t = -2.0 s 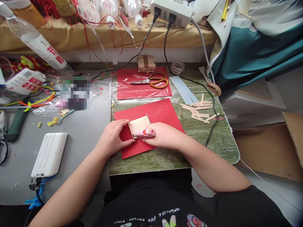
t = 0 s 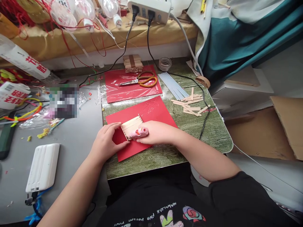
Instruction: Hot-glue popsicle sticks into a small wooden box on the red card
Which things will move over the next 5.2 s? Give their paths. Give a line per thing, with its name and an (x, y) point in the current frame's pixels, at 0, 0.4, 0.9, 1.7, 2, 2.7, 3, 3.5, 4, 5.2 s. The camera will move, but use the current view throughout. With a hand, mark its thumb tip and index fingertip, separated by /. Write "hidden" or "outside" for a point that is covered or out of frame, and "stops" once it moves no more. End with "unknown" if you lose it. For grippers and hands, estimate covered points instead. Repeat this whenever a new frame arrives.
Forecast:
pink hot glue gun: (139, 133) (139, 134) (140, 134) (140, 135) (140, 135) (140, 135) (143, 132) (148, 123) (150, 124) (151, 125)
right hand: (137, 140)/(140, 140) (137, 141)/(141, 141) (138, 141)/(141, 142) (140, 140)/(140, 143) (140, 139)/(141, 142) (139, 143)/(143, 142) (142, 142)/(144, 140) (143, 130)/(137, 124) (144, 129)/(145, 126) (145, 132)/(143, 125)

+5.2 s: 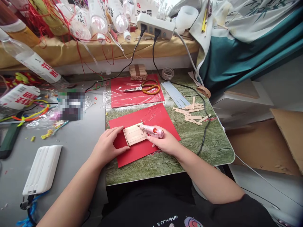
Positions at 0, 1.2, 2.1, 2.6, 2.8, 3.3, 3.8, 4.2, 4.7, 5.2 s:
pink hot glue gun: (153, 131) (136, 128) (135, 129) (135, 129) (136, 129) (136, 128) (136, 129) (136, 129) (138, 128) (135, 135)
right hand: (148, 138)/(145, 131) (134, 137)/(132, 137) (135, 138)/(130, 138) (133, 138)/(133, 138) (133, 138)/(133, 138) (133, 136)/(131, 137) (133, 137)/(130, 137) (135, 139)/(131, 135) (134, 138)/(133, 134) (134, 140)/(139, 141)

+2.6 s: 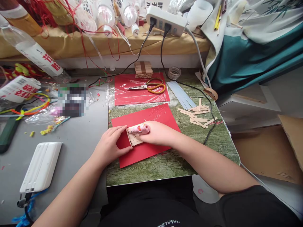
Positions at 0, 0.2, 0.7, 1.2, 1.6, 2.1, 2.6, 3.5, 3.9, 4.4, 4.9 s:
pink hot glue gun: (140, 129) (140, 130) (141, 128) (141, 129) (141, 129) (142, 129) (140, 136) (170, 132) (191, 124) (169, 123) (169, 126)
right hand: (138, 138)/(138, 139) (137, 138)/(137, 139) (137, 137)/(135, 137) (137, 137)/(134, 138) (139, 140)/(136, 135) (139, 139)/(137, 134) (138, 141)/(144, 142) (161, 140)/(160, 134) (189, 133)/(189, 127) (174, 130)/(171, 121) (166, 148)/(162, 141)

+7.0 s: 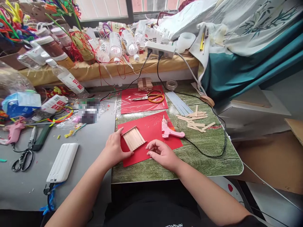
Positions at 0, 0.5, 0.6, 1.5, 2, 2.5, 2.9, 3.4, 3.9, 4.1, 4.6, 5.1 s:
pink hot glue gun: (168, 131) (168, 131) (168, 131) (168, 131) (168, 131) (168, 131) (168, 131) (168, 131) (168, 129) (173, 125) (168, 128) (168, 128)
long translucent glue stick: hidden hidden hidden hidden hidden hidden (179, 102) (132, 148) (147, 165) (147, 165) (154, 161) (152, 168)
left hand: (132, 151)/(123, 128) (121, 137)/(120, 131) (119, 134)/(120, 132) (111, 130)/(113, 127) (117, 134)/(116, 126) (115, 133)/(116, 131) (113, 135)/(113, 132) (137, 152)/(142, 152) (153, 161)/(156, 164) (153, 159)/(155, 158) (161, 154)/(163, 157) (157, 151)/(162, 159)
right hand: (149, 153)/(149, 150) (147, 153)/(149, 151) (147, 152)/(148, 150) (174, 115)/(176, 111) (181, 133)/(177, 128) (174, 111)/(177, 107) (183, 121)/(184, 125) (162, 157)/(159, 151) (176, 136)/(173, 130) (178, 135)/(175, 126) (167, 138)/(170, 126) (167, 137)/(171, 125)

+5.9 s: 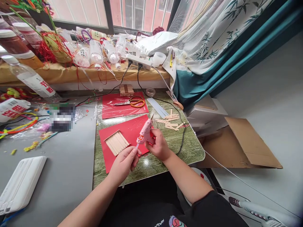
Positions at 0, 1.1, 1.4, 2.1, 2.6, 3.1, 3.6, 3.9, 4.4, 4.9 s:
pink hot glue gun: (146, 133) (140, 134) (140, 134) (136, 134) (135, 136) (131, 135) (129, 137) (128, 138) (128, 139) (126, 145)
popsicle-stick box: (117, 143) (117, 143) (117, 143) (117, 144) (124, 146) stops
long translucent glue stick: (131, 161) (154, 170) (166, 157) (167, 131) (165, 130) (160, 129) (159, 129) (159, 132) (158, 135) (159, 144)
left hand: (137, 148)/(140, 155) (145, 143)/(150, 146) (148, 140)/(153, 142) (109, 145)/(106, 137) (115, 152)/(113, 141) (114, 154)/(118, 130) (114, 154)/(118, 132) (114, 154)/(120, 134) stops
right hand: (146, 142)/(149, 129) (141, 144)/(139, 134) (142, 142)/(139, 135) (135, 141)/(133, 142) (131, 141)/(127, 138) (128, 140)/(123, 137) (128, 142)/(121, 138) (125, 143)/(119, 139) (122, 143)/(122, 144) (122, 148)/(126, 151)

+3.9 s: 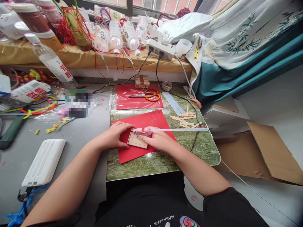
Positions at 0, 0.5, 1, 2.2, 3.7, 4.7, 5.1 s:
pink hot glue gun: (143, 131) (143, 133) (142, 139) (142, 143) stops
long translucent glue stick: (179, 130) (178, 133) (179, 142) (180, 145) (180, 143) stops
right hand: (141, 136)/(135, 131) (139, 136)/(138, 137) (139, 142)/(142, 145) (143, 149)/(144, 151) (138, 149)/(133, 147) stops

